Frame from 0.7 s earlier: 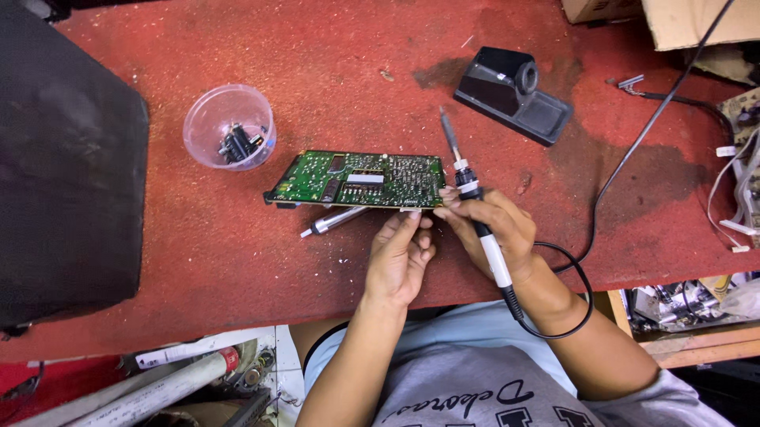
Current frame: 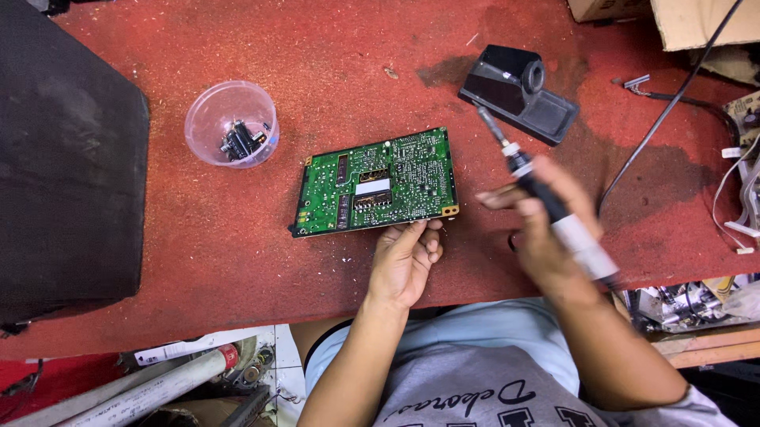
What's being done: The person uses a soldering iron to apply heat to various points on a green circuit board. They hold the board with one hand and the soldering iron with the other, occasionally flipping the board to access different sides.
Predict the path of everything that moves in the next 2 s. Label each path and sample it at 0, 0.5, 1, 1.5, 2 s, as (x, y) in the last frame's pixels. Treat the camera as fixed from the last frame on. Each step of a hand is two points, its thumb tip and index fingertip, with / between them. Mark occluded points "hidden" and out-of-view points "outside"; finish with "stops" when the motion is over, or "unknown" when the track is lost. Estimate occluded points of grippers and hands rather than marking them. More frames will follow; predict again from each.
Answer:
black and white soldering iron: (556, 211) (574, 151) (556, 153) (563, 187) (562, 194)
right hand: (532, 202)/(536, 160) (548, 133)/(514, 156) (521, 138)/(503, 152) (527, 171)/(513, 172) (528, 178)/(518, 178)

